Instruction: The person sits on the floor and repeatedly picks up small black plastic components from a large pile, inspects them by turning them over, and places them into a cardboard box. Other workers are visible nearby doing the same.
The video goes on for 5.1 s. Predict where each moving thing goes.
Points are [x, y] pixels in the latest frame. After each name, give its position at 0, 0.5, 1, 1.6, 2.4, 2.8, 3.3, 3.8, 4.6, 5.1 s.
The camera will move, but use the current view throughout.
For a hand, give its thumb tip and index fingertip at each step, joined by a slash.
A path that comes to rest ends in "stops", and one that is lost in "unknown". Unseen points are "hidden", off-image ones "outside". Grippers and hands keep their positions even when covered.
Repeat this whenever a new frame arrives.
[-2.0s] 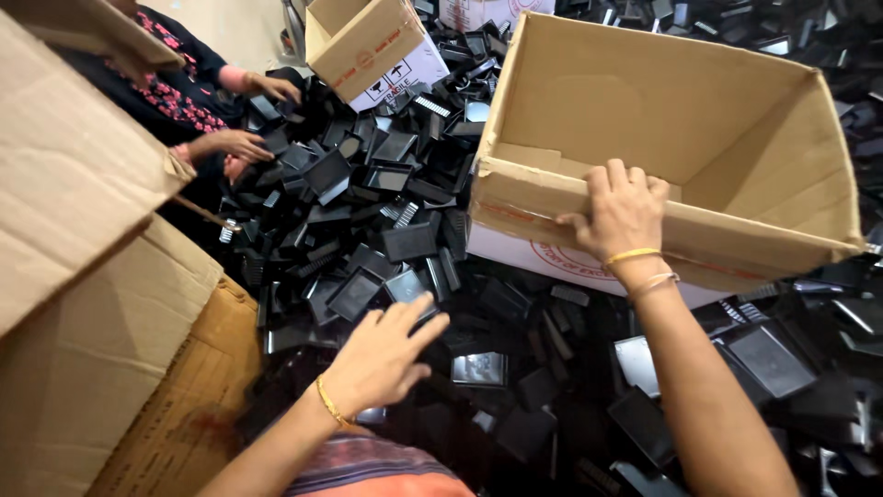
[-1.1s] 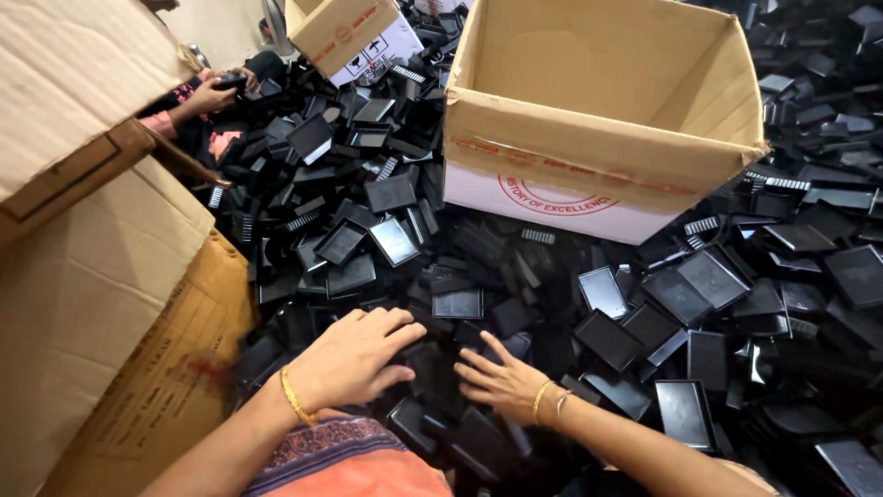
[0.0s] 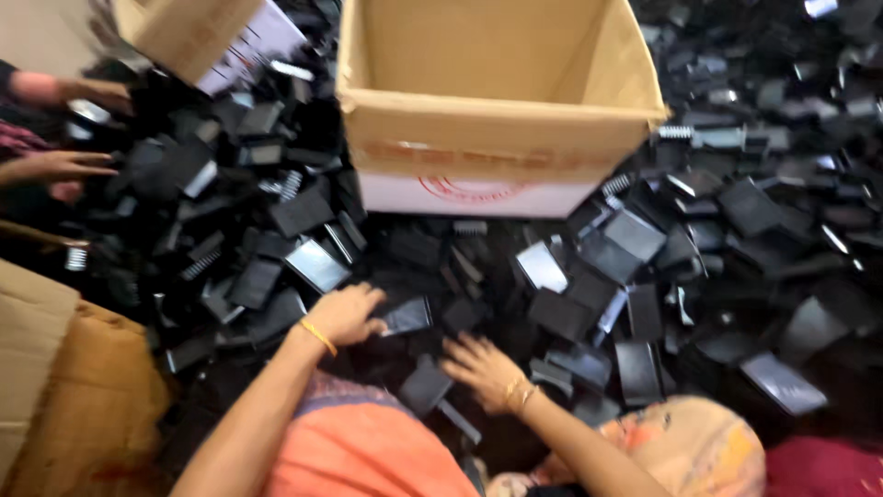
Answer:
black plastic case: hidden hidden [626, 303] [631, 300] [549, 342] [543, 360] [547, 381] [551, 407] [383, 362] [352, 356]
left hand: [382, 327]/[380, 299] [378, 345]/[374, 321] [525, 340]/[534, 324] [542, 279]/[571, 250] [530, 392]/[526, 341] [523, 410]/[524, 364] [545, 443]/[546, 384] [527, 445]/[516, 403] [388, 402]/[343, 381] [371, 376]/[313, 363]
right hand: [476, 401]/[438, 364] [485, 381]/[478, 324] [628, 300]/[655, 296] [644, 304]/[646, 281] [555, 386]/[575, 282] [550, 410]/[581, 298] [558, 425]/[581, 313] [567, 394]/[570, 383] [433, 456]/[417, 434] [430, 459]/[417, 438]

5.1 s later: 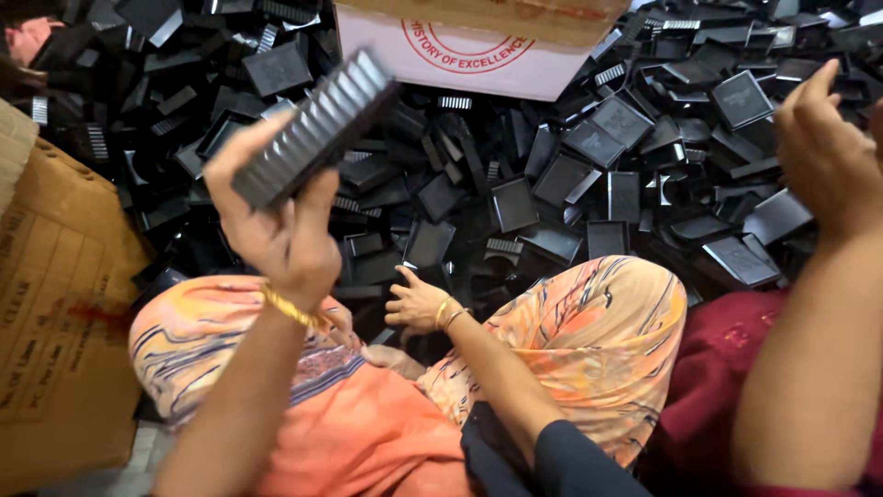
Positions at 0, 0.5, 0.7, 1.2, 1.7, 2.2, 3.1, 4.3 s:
black plastic case: hidden hidden [566, 185] [524, 203] [492, 197] [497, 227] [475, 212] hidden
right hand: [405, 338]/[393, 318] [518, 180]/[538, 166] [561, 199]/[574, 185] [529, 219]/[526, 211] [502, 234]/[524, 183] [509, 239]/[516, 203] [476, 267]/[508, 195] [516, 194]/[550, 186]

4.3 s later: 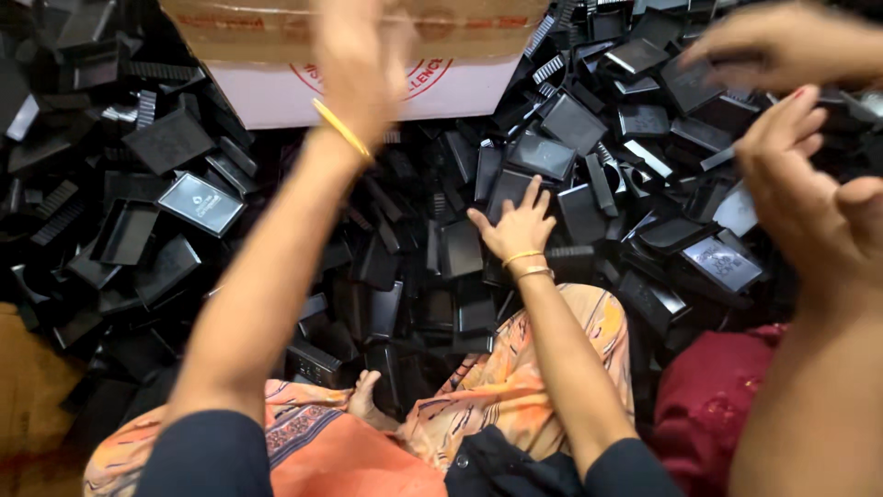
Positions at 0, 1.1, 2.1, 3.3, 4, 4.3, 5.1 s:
black plastic case: [513, 196] [612, 211] [450, 251] [460, 268] [474, 262] [462, 268] [318, 116]
left hand: [411, 85]/[418, 71] [528, 240]/[536, 213] [446, 278]/[435, 237] [448, 308]/[460, 271] [473, 310]/[463, 253] [438, 301]/[444, 251] [341, 101]/[322, 66]
right hand: [473, 214]/[508, 197] [579, 224]/[644, 193] [466, 295]/[475, 220] [465, 305]/[497, 201] [509, 255]/[501, 198] [493, 270]/[464, 233] [504, 237]/[523, 204]

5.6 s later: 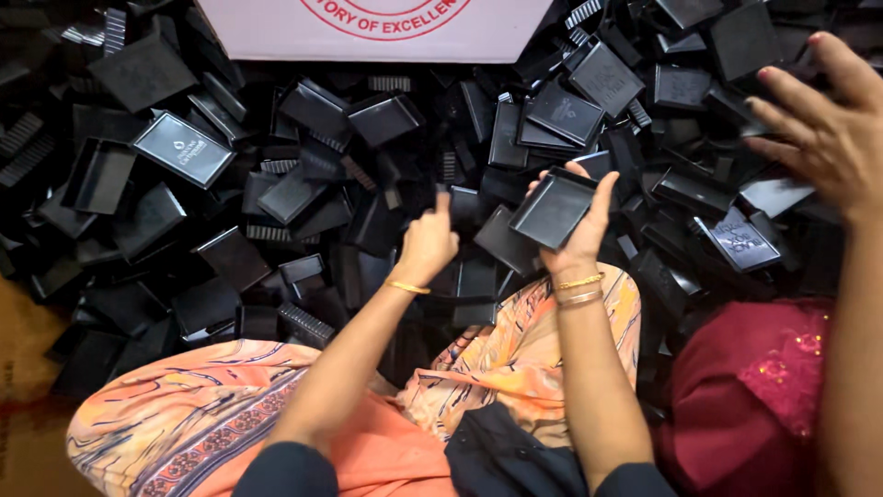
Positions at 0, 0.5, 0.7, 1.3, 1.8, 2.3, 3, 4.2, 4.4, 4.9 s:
black plastic case: [555, 208] [494, 223] [492, 225] [491, 229] [508, 225] [534, 227] hidden hidden hidden hidden
black plastic case: hidden hidden hidden hidden hidden hidden [553, 187] [488, 197] [491, 206] [507, 188]
left hand: [451, 231]/[442, 192] [503, 252]/[473, 195] [494, 266]/[476, 198] [474, 275]/[472, 218] [503, 283]/[502, 219] [505, 260]/[519, 213] [453, 234]/[467, 214] [482, 236]/[454, 169] [488, 248]/[481, 175] [485, 224]/[478, 181]
right hand: [618, 174]/[572, 164] [553, 196]/[506, 179] [543, 207]/[503, 184] [538, 236]/[511, 174] [566, 217]/[534, 172] [617, 197]/[557, 209] [531, 212]/[562, 179] [520, 218]/[534, 146] [515, 214]/[535, 147] [537, 193]/[529, 161]

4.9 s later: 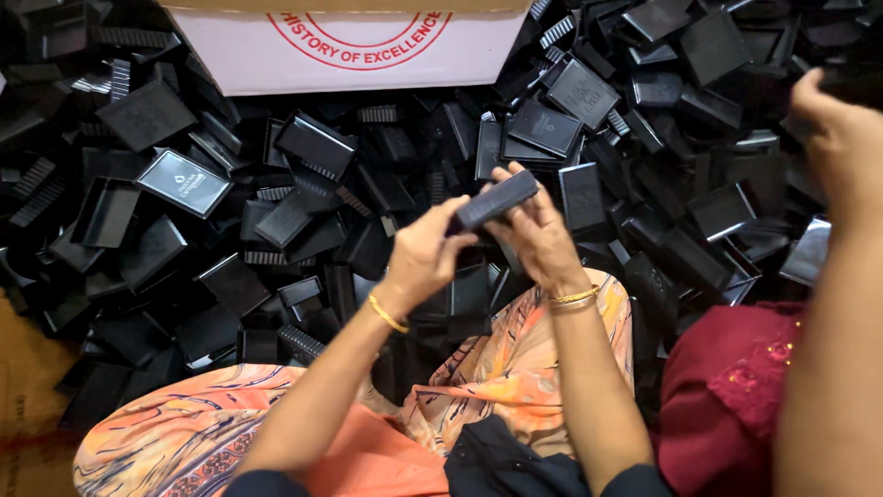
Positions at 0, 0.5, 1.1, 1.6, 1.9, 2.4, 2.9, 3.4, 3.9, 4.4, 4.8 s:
black plastic case: hidden hidden [474, 245] [467, 223] [462, 225] [477, 199] hidden hidden hidden hidden hidden
black plastic case: hidden hidden hidden hidden hidden hidden [494, 208] [500, 186] [467, 206] [473, 224] [479, 203]
right hand: [523, 205]/[515, 175] [463, 278]/[467, 246] [468, 277]/[473, 223] [491, 233]/[487, 179] [476, 245]/[481, 179] [504, 208]/[501, 180] [489, 240]/[495, 209] [501, 214]/[517, 173] [490, 229]/[487, 169] [498, 218]/[501, 163] [498, 203]/[496, 179]

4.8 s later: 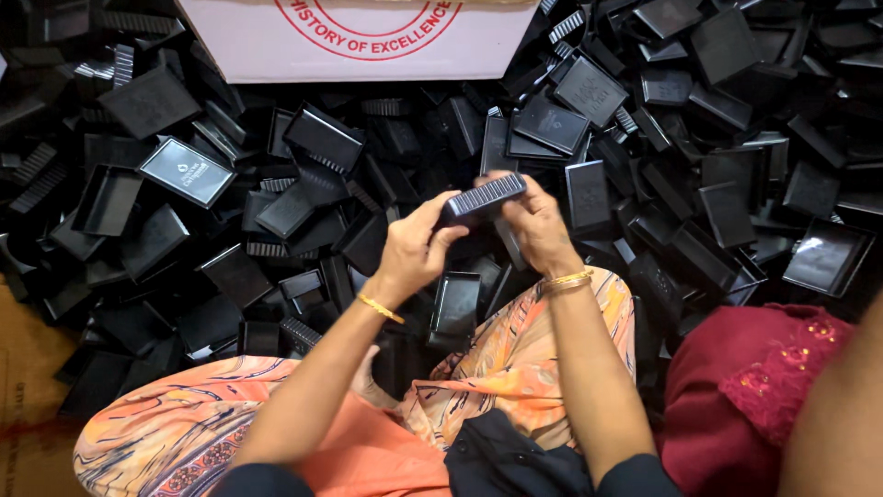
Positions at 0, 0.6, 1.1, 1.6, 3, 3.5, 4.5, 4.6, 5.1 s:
black plastic case: hidden hidden [416, 163] [447, 228] hidden hidden hidden hidden hidden
black plastic case: hidden hidden hidden hidden hidden hidden [424, 269] [424, 268] [444, 244]
left hand: [465, 228]/[456, 191] [461, 138]/[463, 132] [412, 173]/[404, 166] [445, 201]/[435, 177] [423, 25]/[414, 31] [407, 252]/[410, 231] [426, 310]/[427, 266] [426, 309]/[428, 266] [414, 275]/[407, 240]
right hand: [503, 199]/[501, 175] [464, 285]/[460, 271] [465, 292]/[469, 275] [459, 254]/[467, 177] [431, 218]/[447, 189] [417, 205]/[436, 199] [449, 307]/[436, 219] [449, 306]/[437, 218] [462, 242]/[463, 215]

